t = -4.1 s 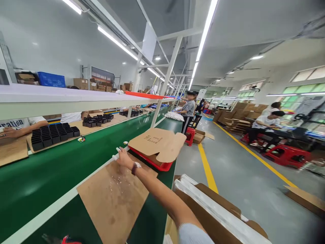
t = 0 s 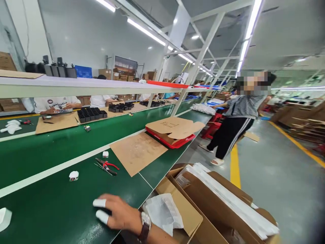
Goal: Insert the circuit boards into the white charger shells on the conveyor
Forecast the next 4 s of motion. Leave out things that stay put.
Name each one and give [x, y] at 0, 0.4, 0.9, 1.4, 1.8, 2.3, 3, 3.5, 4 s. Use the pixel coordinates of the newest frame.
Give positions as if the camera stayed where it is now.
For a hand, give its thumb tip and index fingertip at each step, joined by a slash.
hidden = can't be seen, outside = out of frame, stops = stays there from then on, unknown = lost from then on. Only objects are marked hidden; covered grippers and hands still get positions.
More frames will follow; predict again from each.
white charger shell: [3, 219] [3, 219] [3, 219] [3, 219] [3, 219] [3, 219] [7, 219] [25, 214] [38, 214]
circuit board with white cap: [74, 176] [74, 176] [74, 176] [74, 176] [58, 192] [56, 195] [54, 197] [53, 198] [38, 208]
circuit board with white cap: [106, 155] [105, 154] [80, 171] [80, 173] stops
right hand: [98, 213]/[93, 201] [101, 154]/[102, 151] [82, 179]/[73, 168] [64, 195]/[61, 183] [65, 196]/[65, 191] [61, 208]/[55, 194] unknown

